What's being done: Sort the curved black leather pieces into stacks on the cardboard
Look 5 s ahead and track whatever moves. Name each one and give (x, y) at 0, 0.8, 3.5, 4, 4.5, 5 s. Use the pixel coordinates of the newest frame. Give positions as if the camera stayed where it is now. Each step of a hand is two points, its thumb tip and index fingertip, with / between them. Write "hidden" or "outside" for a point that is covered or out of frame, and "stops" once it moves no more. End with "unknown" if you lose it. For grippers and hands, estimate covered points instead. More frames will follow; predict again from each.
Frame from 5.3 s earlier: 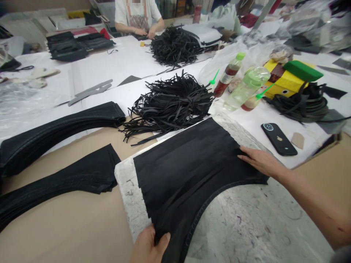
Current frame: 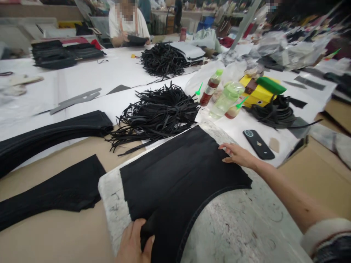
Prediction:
left hand: (144, 233)/(145, 225) (139, 228)/(140, 219) unknown
right hand: (224, 160)/(219, 150) (222, 160)/(221, 154) (219, 153)/(220, 153) (220, 154)/(221, 151) stops

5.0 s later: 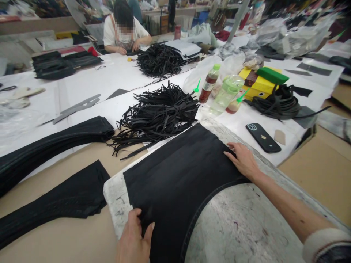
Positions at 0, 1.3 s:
left hand: (147, 221)/(141, 213) (126, 226)/(147, 210)
right hand: (226, 151)/(227, 145) (160, 229)/(149, 218)

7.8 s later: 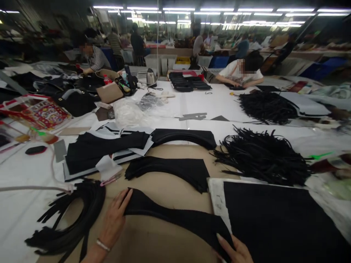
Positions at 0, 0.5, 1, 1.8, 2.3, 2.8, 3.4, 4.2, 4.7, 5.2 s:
curved black leather piece: (177, 217) (161, 207) (158, 197) (158, 195) (158, 195) (158, 195) (158, 195) hidden hidden hidden
curved black leather piece: (169, 164) (169, 164) (169, 164) (167, 163) (170, 163) (149, 216) (143, 224) (158, 201) stops
left hand: (120, 209)/(133, 189) (135, 219)/(138, 203) (137, 210)/(139, 197) (184, 181)/(189, 174) (161, 158)/(166, 158) (119, 203)/(121, 196) (103, 224)/(103, 221) (117, 202)/(117, 200) (118, 202)/(115, 204) (119, 204)/(116, 208)

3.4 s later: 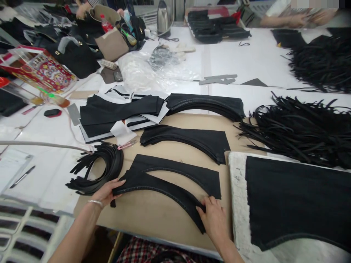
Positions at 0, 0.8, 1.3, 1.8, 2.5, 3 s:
curved black leather piece: (162, 186) (175, 169) stops
left hand: (126, 181)/(126, 179) (137, 166)/(136, 164) (137, 166)/(135, 167) (139, 168)/(135, 170) (136, 167)/(133, 172) (144, 168)/(143, 163)
right hand: (203, 208)/(204, 206) (214, 176)/(215, 176) (218, 181)/(222, 174) (219, 183)/(222, 176) (216, 183)/(221, 177) (220, 184)/(221, 175)

